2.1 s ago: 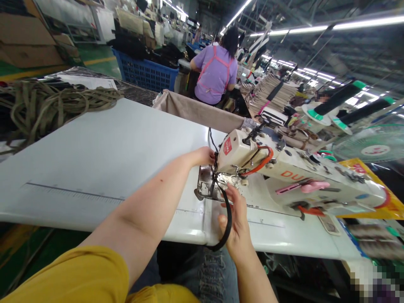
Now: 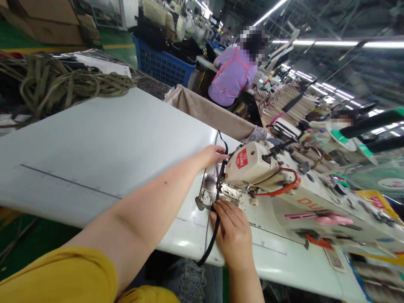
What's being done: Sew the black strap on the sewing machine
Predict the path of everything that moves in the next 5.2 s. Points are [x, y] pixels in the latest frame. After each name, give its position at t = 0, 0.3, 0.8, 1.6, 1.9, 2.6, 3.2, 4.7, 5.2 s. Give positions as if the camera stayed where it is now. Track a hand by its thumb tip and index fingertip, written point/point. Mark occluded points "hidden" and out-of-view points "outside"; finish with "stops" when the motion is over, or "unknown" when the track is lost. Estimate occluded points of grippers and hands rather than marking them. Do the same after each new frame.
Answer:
left hand: [228, 159]/[225, 158] [231, 165]/[229, 159] [228, 166]/[228, 153] [228, 165]/[227, 152] [227, 166]/[229, 153] [226, 166]/[227, 153] [226, 166]/[228, 154] [227, 167]/[227, 153] [226, 163]/[226, 153]

